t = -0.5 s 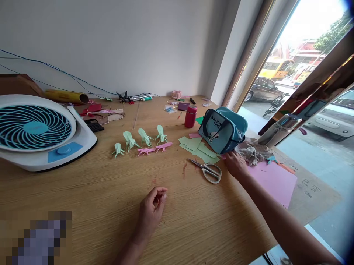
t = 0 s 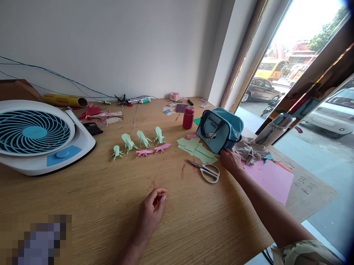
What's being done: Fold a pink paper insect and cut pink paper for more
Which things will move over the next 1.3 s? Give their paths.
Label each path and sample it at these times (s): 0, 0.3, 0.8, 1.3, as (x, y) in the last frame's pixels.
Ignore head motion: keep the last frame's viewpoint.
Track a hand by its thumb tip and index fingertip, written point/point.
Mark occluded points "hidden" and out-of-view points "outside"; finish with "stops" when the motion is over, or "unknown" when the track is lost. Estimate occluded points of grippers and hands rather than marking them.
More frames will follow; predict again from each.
small pink paper strip: hidden (218, 151) (214, 156) (209, 155)
right hand: (220, 156)/(221, 152) (218, 148)/(219, 143) (225, 158)/(223, 159) (229, 164)/(226, 161)

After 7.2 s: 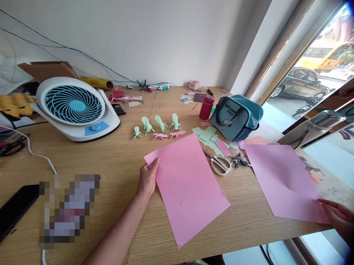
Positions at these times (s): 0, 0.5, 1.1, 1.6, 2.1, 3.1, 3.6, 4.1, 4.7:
pink paper sheet: (187, 188) (179, 184) (186, 180) (187, 171) (184, 168) (190, 153) (182, 219) (179, 206) (179, 199)
pink paper sheet: (244, 169) (278, 179) stops
left hand: (160, 159)/(160, 158) (154, 159)/(153, 157) (155, 160)/(154, 158) (165, 168)/(167, 163) (164, 166)/(166, 161) unknown

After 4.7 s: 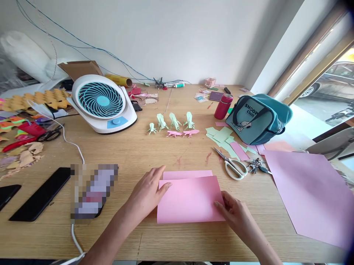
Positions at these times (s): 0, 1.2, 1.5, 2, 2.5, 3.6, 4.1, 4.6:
pink paper sheet: (190, 197) (192, 203) (193, 202) (197, 206) (198, 209) (200, 215) (200, 218) (201, 217)
left hand: (170, 182)/(167, 168) (193, 196)/(183, 181) (193, 204)/(184, 183) (194, 205)/(183, 190) (198, 219)/(185, 195) (198, 228)/(189, 198) (191, 228)/(189, 208) (187, 222)/(187, 206)
right hand: (215, 202)/(222, 210) (217, 186)/(217, 179) (218, 186)/(217, 180) (217, 188)/(216, 181) (216, 190)/(214, 184) (229, 211)/(228, 205) (225, 221)/(226, 229) (205, 198)/(214, 205)

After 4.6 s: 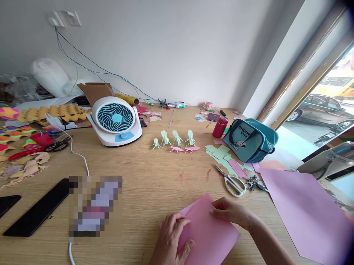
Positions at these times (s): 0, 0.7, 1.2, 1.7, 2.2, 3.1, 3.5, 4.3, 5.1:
pink paper sheet: (206, 234) (198, 213) (198, 212) (192, 201) (192, 199) (193, 196) (192, 200) (191, 204) (193, 223)
left hand: (192, 240)/(191, 222) (195, 195)/(191, 197) (196, 196)/(186, 202) (187, 181)/(176, 190) (185, 180)/(174, 190) (185, 181)/(179, 189) (184, 180)/(180, 185) (187, 183)/(182, 186) (194, 204)/(185, 206)
right hand: (209, 212)/(218, 222) (209, 188)/(212, 197) (208, 187)/(215, 195) (214, 178)/(214, 184) (209, 176)/(205, 171) (204, 182)/(201, 178) (204, 182)/(202, 178) (204, 182)/(202, 176) (203, 198)/(200, 202)

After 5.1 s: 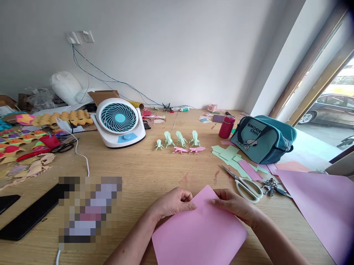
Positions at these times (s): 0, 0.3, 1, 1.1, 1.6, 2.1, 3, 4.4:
pink paper sheet: (199, 232) (202, 229) (201, 217) (201, 217) (204, 224) (200, 230) (202, 228) (197, 232)
left hand: (200, 209)/(190, 211) (200, 206)/(192, 211) (186, 187)/(185, 196) (187, 187)/(185, 196) (191, 191)/(187, 201) (193, 196)/(187, 203) (196, 199)/(189, 206) (192, 195)/(187, 204)
right hand: (210, 201)/(207, 207) (208, 198)/(208, 205) (209, 190)/(212, 194) (210, 189)/(212, 193) (213, 185)/(216, 194) (210, 202)/(216, 208) (207, 200)/(218, 210) (203, 194)/(216, 205)

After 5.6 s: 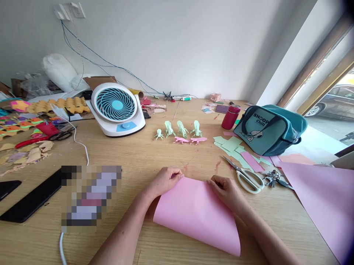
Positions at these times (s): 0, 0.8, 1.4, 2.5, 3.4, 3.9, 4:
pink paper sheet: (199, 213) (201, 208) (202, 205) (200, 187) (199, 184) stops
left hand: (182, 175)/(181, 184) (187, 173)/(186, 177) (188, 174)/(188, 178) (185, 166)/(184, 169) stops
right hand: (208, 182)/(219, 192) (216, 181)/(221, 189) (216, 179)/(221, 189) (215, 175)/(215, 178) (216, 173)/(215, 177) stops

